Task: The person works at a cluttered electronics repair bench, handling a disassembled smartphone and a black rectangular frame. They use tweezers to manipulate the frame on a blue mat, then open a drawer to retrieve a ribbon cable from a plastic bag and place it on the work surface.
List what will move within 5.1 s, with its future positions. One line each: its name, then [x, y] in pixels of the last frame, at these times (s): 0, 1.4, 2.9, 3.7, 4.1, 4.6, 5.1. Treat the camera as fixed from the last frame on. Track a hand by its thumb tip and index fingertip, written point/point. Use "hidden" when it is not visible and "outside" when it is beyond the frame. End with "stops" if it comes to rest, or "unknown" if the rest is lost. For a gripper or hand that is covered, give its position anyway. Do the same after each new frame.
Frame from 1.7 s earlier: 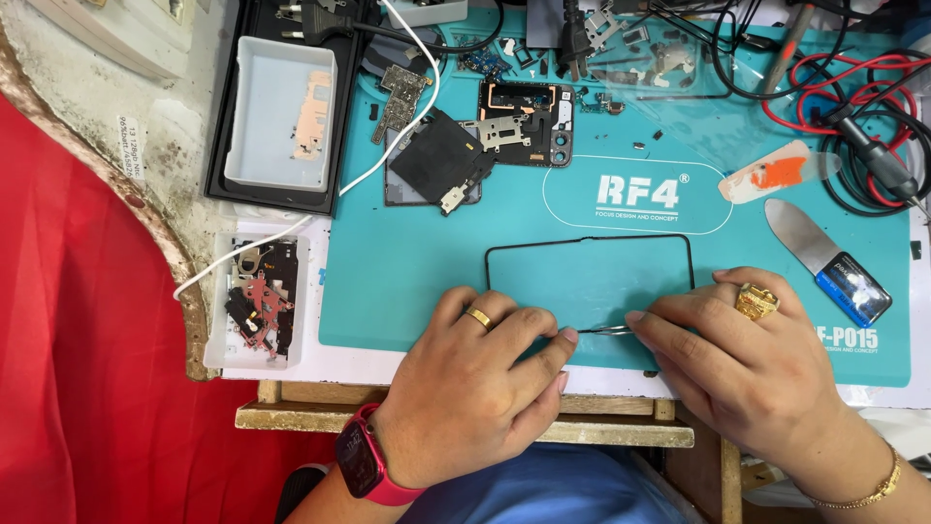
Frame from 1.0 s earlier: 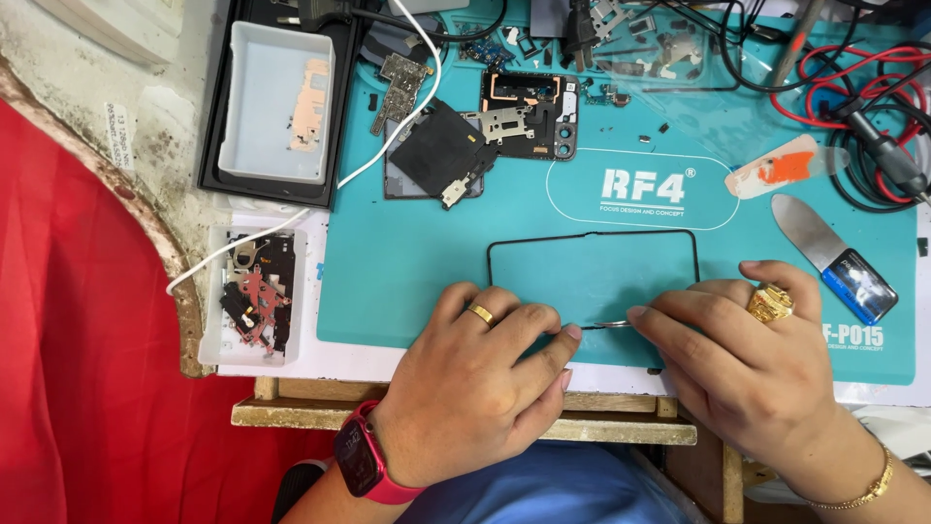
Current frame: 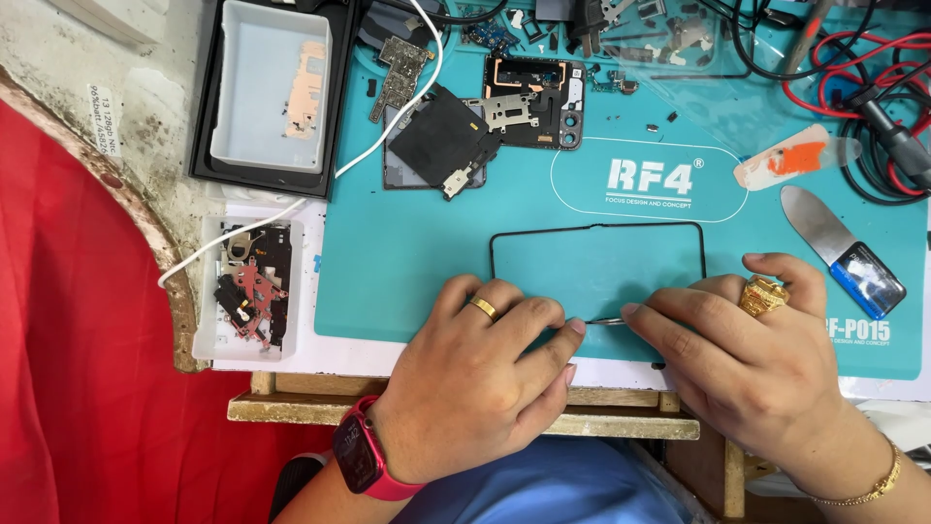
metal tweezers: [618, 320] [619, 320] [623, 322] [714, 310] [712, 325] [704, 321] [721, 322]
left hand: [574, 361]/[574, 328] [573, 360]/[575, 328] [575, 350]/[583, 327] [528, 343]/[544, 308] [494, 348]/[498, 325] [525, 339]/[528, 286] [504, 331]/[502, 283]
right hand: [676, 317]/[630, 309] [671, 318]/[634, 310] [672, 325]/[636, 315] [700, 317]/[704, 289] [705, 322]/[708, 312] [694, 319]/[683, 280] [699, 315]/[697, 283]

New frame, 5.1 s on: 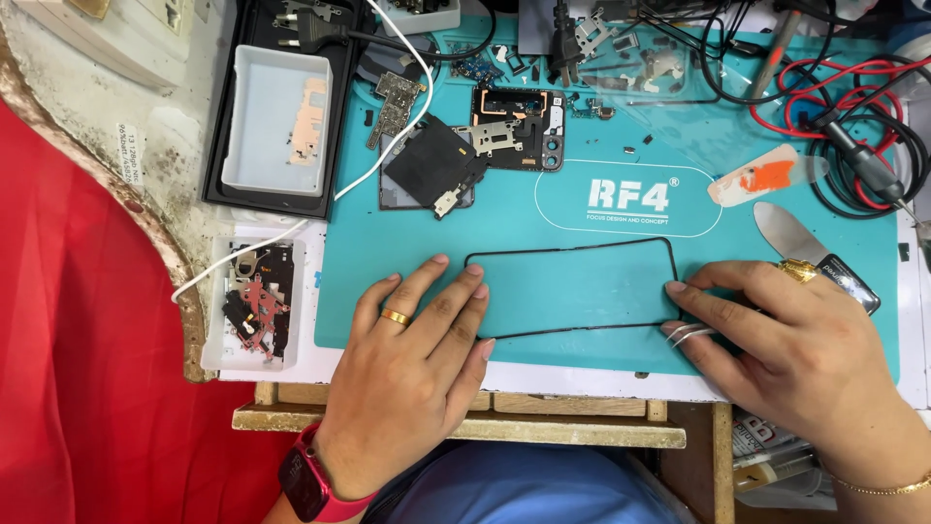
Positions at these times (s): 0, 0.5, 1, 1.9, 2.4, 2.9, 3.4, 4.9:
metal tweezers: [695, 330] [695, 333] [685, 324] [660, 320] [654, 322] [650, 323] [651, 321] [665, 322]
wide wooden drawer: [487, 412] [487, 412] [487, 412] [487, 412] [487, 412] [487, 412] [487, 412] [468, 455]
left hand: [488, 340]/[486, 294] [486, 338]/[487, 291] [476, 333]/[478, 285] [513, 345]/[546, 323] [583, 361]/[611, 334] [580, 355]/[604, 330] [587, 368]/[618, 340] [467, 477]/[443, 416]
right hand: [675, 324]/[672, 294] [679, 324]/[674, 294] [657, 323]/[669, 280] [685, 321]/[672, 316] [685, 329]/[664, 317] [678, 330]/[662, 316] [680, 329]/[664, 315] [684, 325]/[670, 315]

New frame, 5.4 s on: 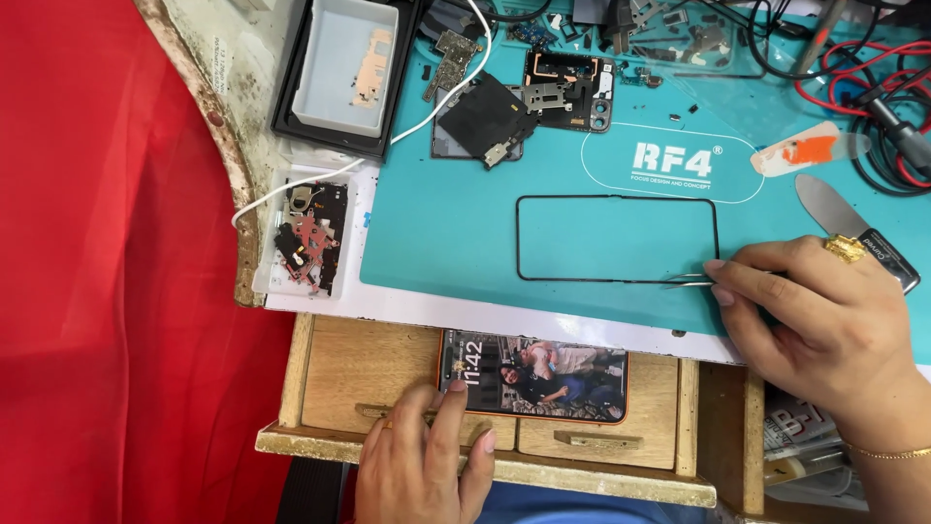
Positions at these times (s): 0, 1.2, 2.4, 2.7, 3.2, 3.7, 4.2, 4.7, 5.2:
black rectangular phone frame: [618, 239] [616, 231] [617, 225] [633, 213] [622, 227] [619, 236] [620, 227] [612, 232] [611, 231]
metal tweezers: [704, 279] [688, 281] [681, 285] [727, 268] [733, 177] [699, 175] [690, 167] [647, 190] [654, 177]
left hand: [487, 437]/[457, 385] [629, 259]/[621, 265] [642, 266]/[617, 273] [634, 265]/[664, 213] [559, 212]/[619, 178] [571, 215]/[612, 190] [567, 196]/[591, 179] [570, 210]/[583, 193] [569, 207]/[581, 194]
right hand: [724, 283]/[711, 272] [722, 299]/[699, 274] [721, 305]/[694, 278] [760, 279]/[746, 254] [722, 179]/[717, 166] [655, 184]/[679, 168] [713, 176]/[681, 146] [693, 188]/[657, 190] [710, 181]/[671, 182]

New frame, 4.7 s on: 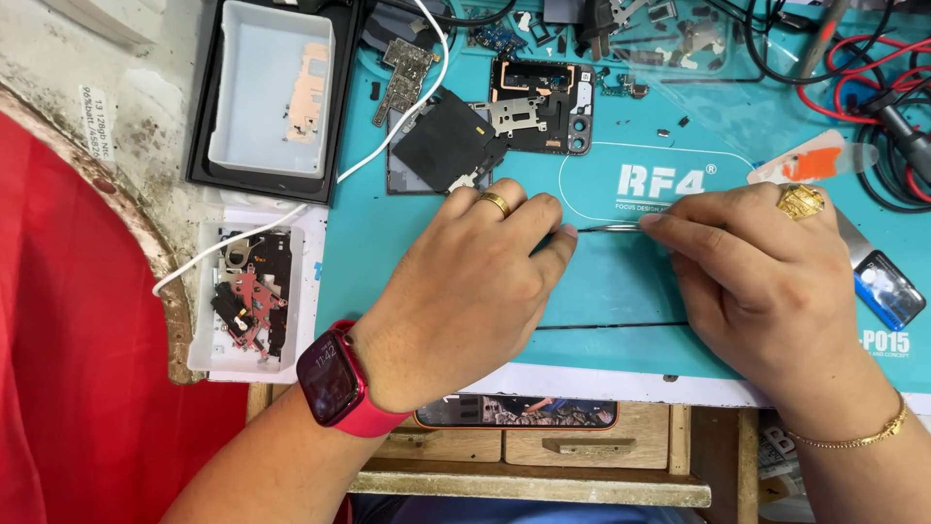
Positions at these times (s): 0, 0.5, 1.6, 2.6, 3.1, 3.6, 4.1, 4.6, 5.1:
black rectangular phone frame: [599, 278] [599, 278] [600, 277] [609, 277] [610, 277] [611, 277] [619, 274] stops
metal tweezers: [637, 226] [645, 213] [643, 229] [645, 328] [641, 326] [643, 326] [724, 235] [729, 246] [733, 245]
left hand: [551, 255]/[566, 231] [551, 252]/[563, 232] [555, 250]/[565, 231] [587, 319]/[579, 261] [582, 317]/[581, 244] [583, 321]/[576, 248] [594, 307]/[621, 227] stops
right hand: [689, 223]/[649, 228] [709, 219]/[664, 221] [689, 234]/[642, 243] [688, 346]/[658, 326] [692, 344]/[654, 323] [692, 337]/[654, 321] [784, 263]/[740, 231] [752, 260]/[689, 244] [743, 263]/[691, 238]

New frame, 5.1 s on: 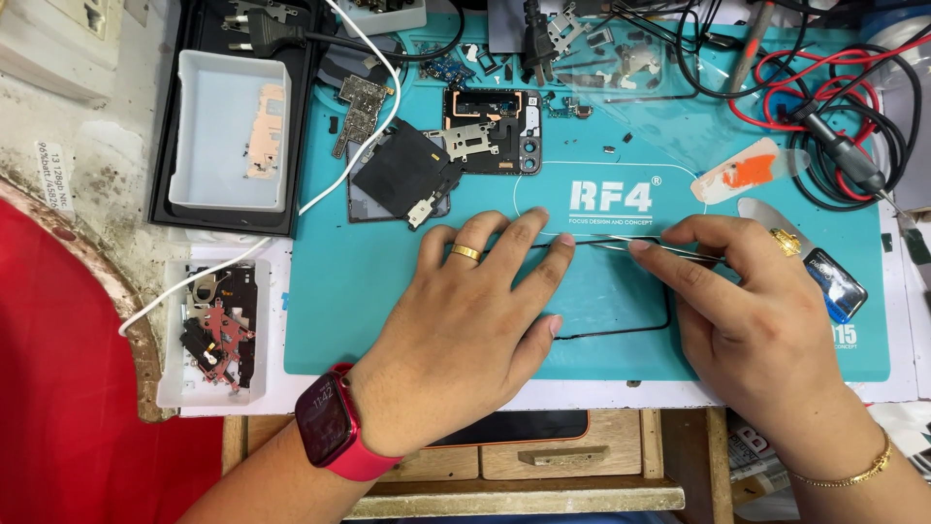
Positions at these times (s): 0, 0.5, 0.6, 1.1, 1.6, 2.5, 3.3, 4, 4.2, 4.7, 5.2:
black rectangular phone frame: [575, 288] [574, 287] [574, 287] [568, 292] [564, 293] [555, 293] [562, 277] [485, 179] [480, 165] [476, 175] [476, 175]
metal tweezers: [676, 252] [679, 250] [682, 250] [792, 223] [793, 214] [808, 235] stops
wide wooden drawer: [455, 460] [455, 460] [455, 460] [455, 460] [455, 460] [455, 460] [455, 460] [455, 460] [455, 460] [446, 447] [456, 480]
left hand: [556, 318]/[565, 241] [554, 319]/[564, 241] [556, 318]/[563, 241] [504, 271]/[507, 259] [454, 260]/[474, 270] [438, 265]/[468, 271] [439, 257]/[467, 263] [415, 248]/[429, 242] [420, 229]/[423, 237] outside/[460, 508] outside
right hand: [691, 267]/[639, 247] [699, 267]/[644, 245] [708, 269]/[650, 246] [815, 225]/[808, 212] [814, 231]/[809, 209] [666, 289]/[683, 280] [686, 243]/[698, 253] [526, 46]/[504, 39] [526, 45]/[507, 22] [776, 298]/[769, 253] [635, 479]/[624, 428]

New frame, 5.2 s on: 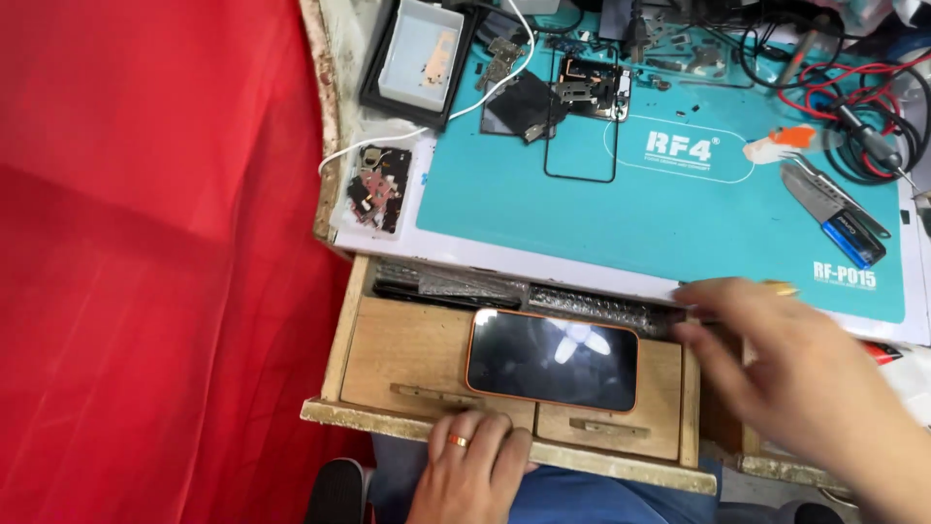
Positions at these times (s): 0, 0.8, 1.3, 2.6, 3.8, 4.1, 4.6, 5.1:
wide wooden drawer: [516, 371] [503, 429] stops
bubble-wrapped packet: [596, 309] [437, 349] [373, 331] [371, 361] [371, 361] [371, 361] hidden hidden
clear plastic bag of parts with yellow label: hidden hidden hidden hidden [447, 305] [444, 333] [449, 325] [478, 387]
left hand: [540, 452]/[520, 443] outside [499, 351]/[508, 313] [507, 319]/[494, 280] [477, 354]/[496, 336] [427, 396]/[443, 376] [433, 359]/[465, 349] [370, 365]/[415, 355]
right hand: [684, 338]/[678, 301] [502, 392]/[490, 340] [618, 340]/[581, 306] [559, 349]/[548, 314] [557, 347]/[557, 313] [565, 353]/[572, 336] [545, 389]/[557, 355] [527, 441]/[525, 439]

